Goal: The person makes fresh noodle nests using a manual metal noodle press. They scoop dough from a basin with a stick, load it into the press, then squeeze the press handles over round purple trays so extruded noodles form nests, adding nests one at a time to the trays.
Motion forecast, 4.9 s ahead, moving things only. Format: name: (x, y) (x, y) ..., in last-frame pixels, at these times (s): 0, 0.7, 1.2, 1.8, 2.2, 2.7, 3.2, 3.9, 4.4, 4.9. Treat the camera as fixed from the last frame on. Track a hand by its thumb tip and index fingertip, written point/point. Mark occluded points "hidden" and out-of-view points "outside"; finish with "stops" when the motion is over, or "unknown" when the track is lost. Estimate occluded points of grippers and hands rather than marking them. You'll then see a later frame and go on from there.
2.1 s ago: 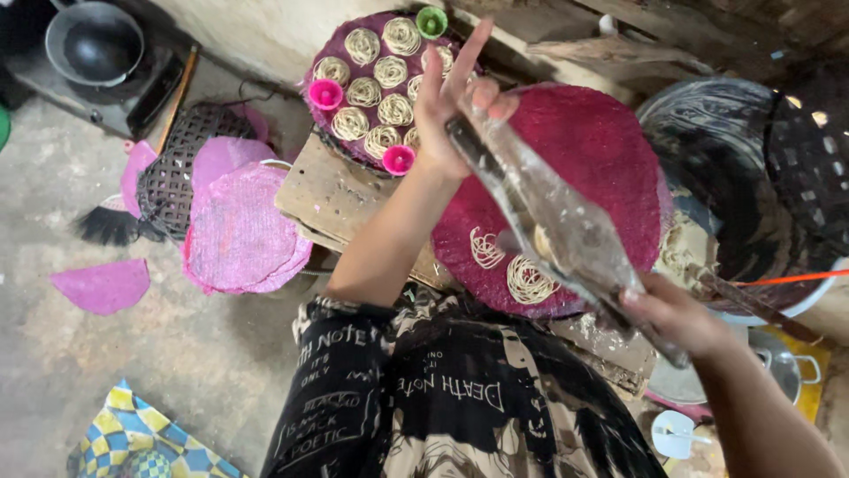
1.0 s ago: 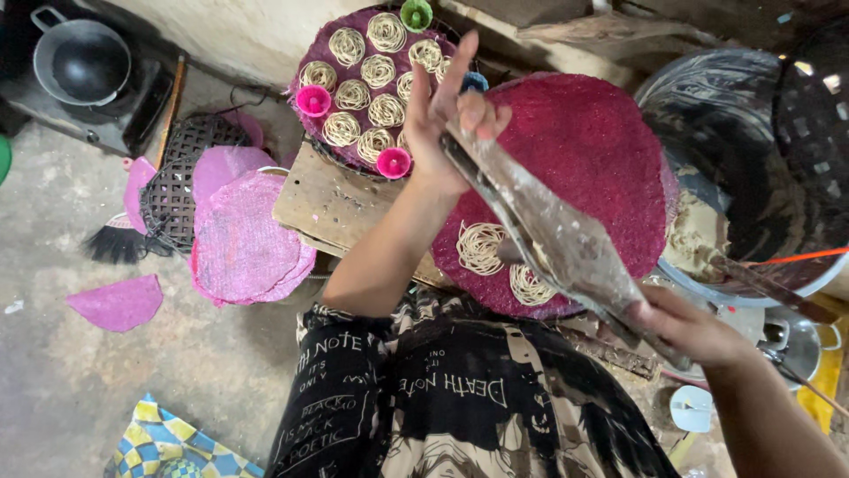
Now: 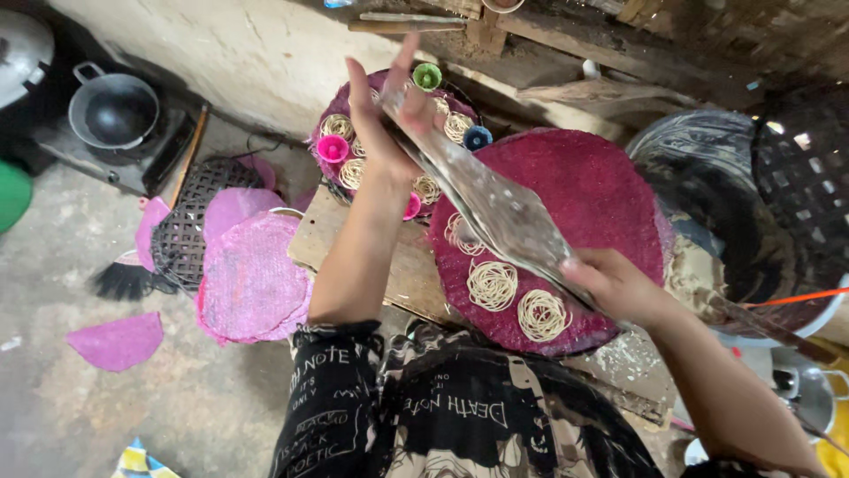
noodle press barrel with handles: (484, 232) (489, 248) (554, 197) (688, 292) (599, 231) (542, 203) (462, 209) (452, 228) (534, 224) (558, 238)
noodle press plunger with handles: (511, 219) (516, 235) (582, 177) (834, 302) (788, 283) (728, 258) (634, 241) (621, 266) (601, 304) (596, 316)
wooden dough stick: (763, 327) (763, 327) (763, 327) (763, 327) (763, 327) (674, 300) (629, 286) (608, 263) (750, 282) (660, 283)
left hand: (342, 66)/(416, 34) (368, 101)/(429, 81) (557, 214)/(567, 155) (631, 287)/(643, 274) (618, 272)/(639, 235) (597, 234)/(601, 199) (503, 234)/(509, 194) (494, 264)/(508, 214) (573, 260)/(574, 229) (572, 277)/(580, 248)
right hand: (567, 265)/(563, 283) (564, 278)/(559, 290) (621, 246)/(590, 269) (747, 293)/(763, 266) unknown

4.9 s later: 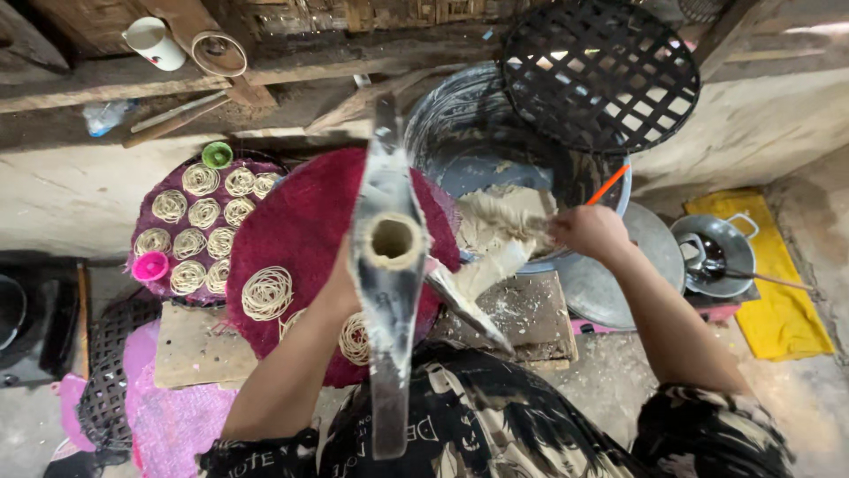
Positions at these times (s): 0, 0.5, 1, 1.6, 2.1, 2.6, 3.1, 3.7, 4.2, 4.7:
noodle press barrel with handles: (390, 242) (301, 270) (302, 267) (336, 245) (485, 209) (490, 207) (485, 199) (467, 195) (479, 198) (493, 208)
noodle press plunger with handles: (458, 292) (430, 293) (431, 292) (433, 286) (514, 254) (521, 238) (520, 235) (503, 250) (516, 243) (524, 237)
wooden dough stick: (533, 223) (542, 210) (523, 230) (583, 225) (609, 201) (542, 206) (621, 183) (617, 165) (620, 185) (594, 193)
left hand: (419, 269)/(415, 239) (349, 274)/(342, 239) (358, 278)/(350, 241) (383, 257)/(377, 229) (486, 221)/(481, 194) (482, 215)/(482, 196) (474, 206)/(474, 195) (476, 203)/(470, 180) (476, 201)/(469, 184) (479, 212)/(483, 199)
right hand: (557, 230)/(566, 226) (562, 214)/(555, 212) (529, 236)/(532, 234) (606, 234)/(601, 226) (648, 215)/(629, 198) (577, 215)/(547, 192) (656, 192)/(655, 172) (628, 182)/(646, 169) (661, 199)/(663, 182) (565, 218)/(563, 198)

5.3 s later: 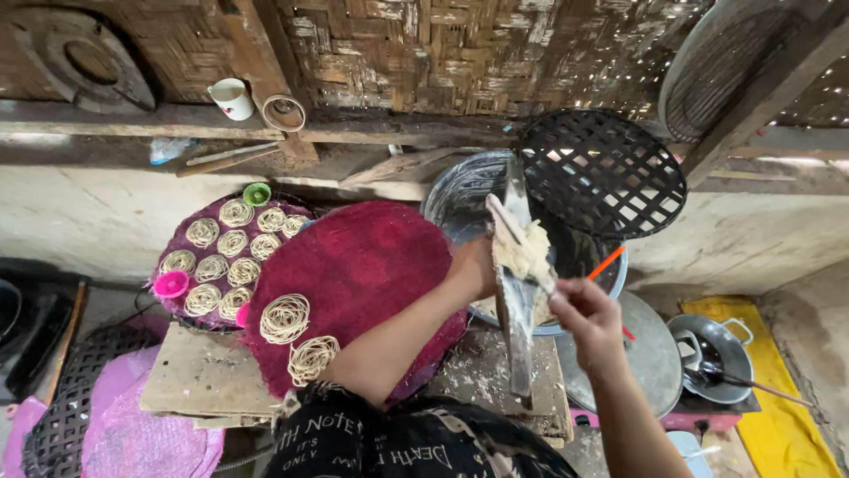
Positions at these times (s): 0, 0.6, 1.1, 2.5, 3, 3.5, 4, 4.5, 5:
noodle press barrel with handles: (513, 263) (485, 248) (489, 249) (395, 305) (414, 321) (418, 309) (429, 291) (475, 365) (476, 313)
noodle press plunger with handles: hidden hidden hidden (517, 271) (498, 263) (467, 299) (475, 280) (581, 316) (524, 293)
wooden dough stick: (541, 272) (554, 290) (562, 283) (585, 304) stops
left hand: (504, 263)/(495, 246) (486, 248)/(477, 236) (486, 251)/(476, 240) (404, 325)/(416, 281) (418, 335)/(422, 290) (419, 322)/(423, 293) (439, 307)/(447, 272) (396, 219)/(458, 85) (374, 181)/(426, 144)
right hand: (566, 302)/(566, 291) (566, 303)/(576, 292) (568, 294)/(579, 286) (562, 283)/(497, 279) (518, 268)/(478, 265) (464, 366)/(484, 275) (486, 351)/(486, 276) (631, 392)/(524, 382) (591, 355)/(536, 340)

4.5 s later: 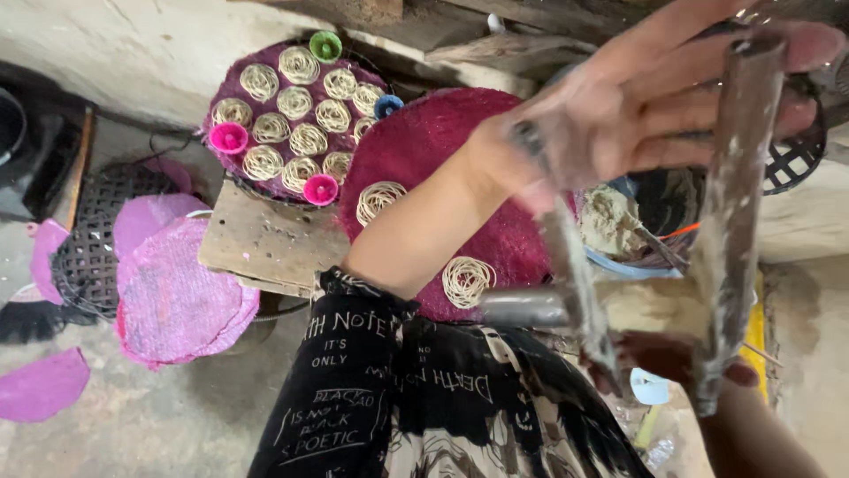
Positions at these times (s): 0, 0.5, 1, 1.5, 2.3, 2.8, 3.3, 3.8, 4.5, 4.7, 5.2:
noodle press barrel with handles: (570, 303) (552, 243) (552, 261) (537, 266) (496, 219) (484, 212) (468, 212) (518, 219) (469, 172) (452, 163) (448, 167)
noodle press plunger with handles: (716, 285) (613, 234) (612, 265) (581, 269) (539, 209) (522, 203) (502, 210) (549, 212) (499, 163) (476, 147) (466, 153)
left hand: (577, 141)/outside (485, 68)/(551, 32) (472, 72)/(549, 24) (456, 87)/(525, 47) (399, 16)/outside (348, 21)/outside (331, 29)/outside (397, 26)/(458, 4) (320, 5)/outside outside outside
right hand: (704, 353)/(580, 315) (661, 308)/(592, 277) (663, 355)/(614, 325) (629, 364)/(598, 328) (581, 271)/(557, 260) (580, 275)/(560, 274) (553, 286)/(538, 279) (604, 275)/(574, 274) (545, 200)/(533, 221) (533, 199)/(522, 211) (514, 206)/(510, 211)

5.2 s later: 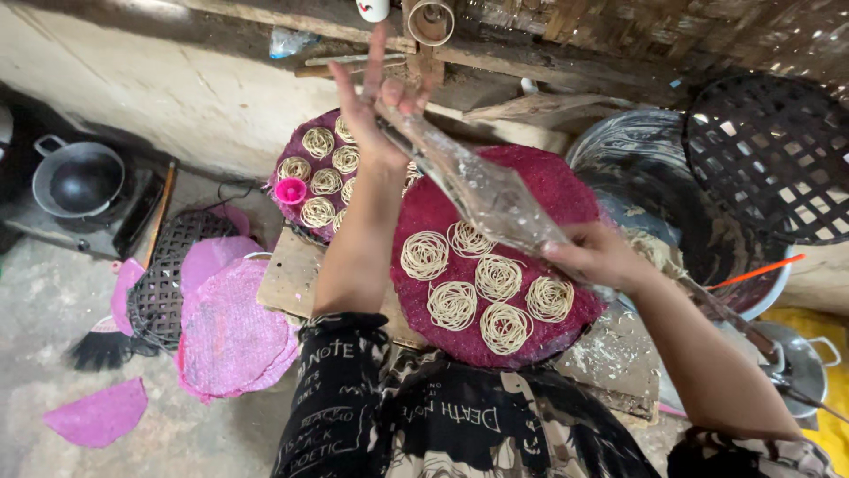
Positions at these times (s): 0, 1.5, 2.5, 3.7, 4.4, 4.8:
noodle press barrel with handles: (484, 215) (472, 200) (511, 208) (506, 267) (273, 312) (220, 371)
noodle press plunger with handles: (501, 202) (489, 188) (529, 201) (766, 331) (396, 211) (308, 254)
left hand: (328, 69)/(383, 28) (353, 46)/(407, 19) (398, 58)/(467, 45) (479, 281)/(490, 258) (293, 293)/(277, 276) (219, 365)/(203, 350)
right hand: (550, 252)/(547, 257) (540, 239)/(544, 254) (577, 262)/(571, 268) (774, 238)/(817, 186) (496, 192)/(486, 178) (491, 182)/(475, 176)

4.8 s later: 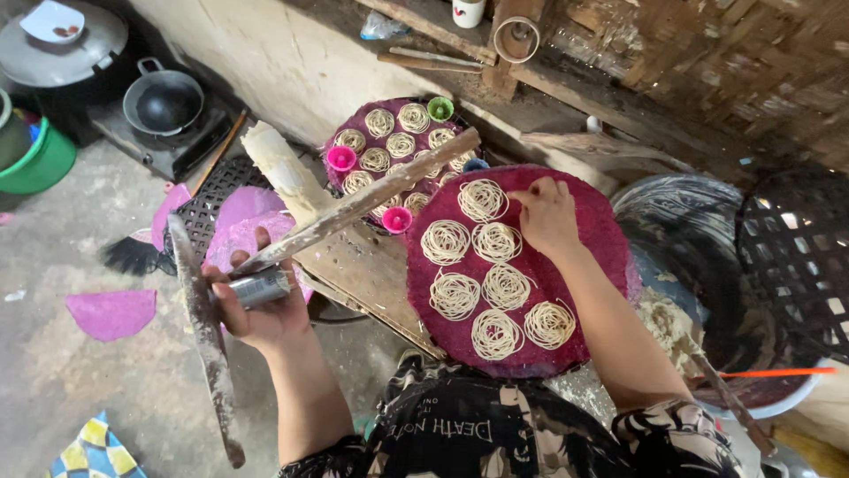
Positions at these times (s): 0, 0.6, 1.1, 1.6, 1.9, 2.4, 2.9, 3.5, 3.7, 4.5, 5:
noodle press barrel with handles: (219, 299) (231, 301) (224, 305) (217, 278) (294, 248) (277, 250) (273, 229) (344, 222) (413, 233) (439, 266) (453, 264)
noodle press plunger with handles: (332, 219) (347, 226) (343, 231) (374, 232) (472, 238) (457, 241) (444, 246) (511, 295) (549, 335) (559, 357) (532, 337)
wooden dough stick: (727, 396) (727, 396) (727, 396) (683, 355) (671, 350) (710, 358) (656, 354) (659, 364) (694, 370) (628, 347) (683, 380)
left hand: (220, 293)/(211, 274) (240, 294)/(227, 276) (232, 300)/(219, 282) (238, 267)/(227, 246) (327, 243)/(319, 218) (314, 249)/(307, 223) (304, 236)/(299, 218) (406, 248)/(404, 218) (465, 276)/(472, 241) (493, 310)/(499, 271) (497, 300)/(505, 265)
right hand: (526, 208)/(512, 198) (524, 206)/(510, 197) (530, 204)/(520, 182) (680, 368)/(703, 358) (682, 371)/(691, 376) (748, 397)/(745, 389) (648, 372)/(654, 361) (673, 384)/(669, 376) (714, 395)/(709, 379) (627, 363)/(629, 354) (704, 405)/(694, 393)

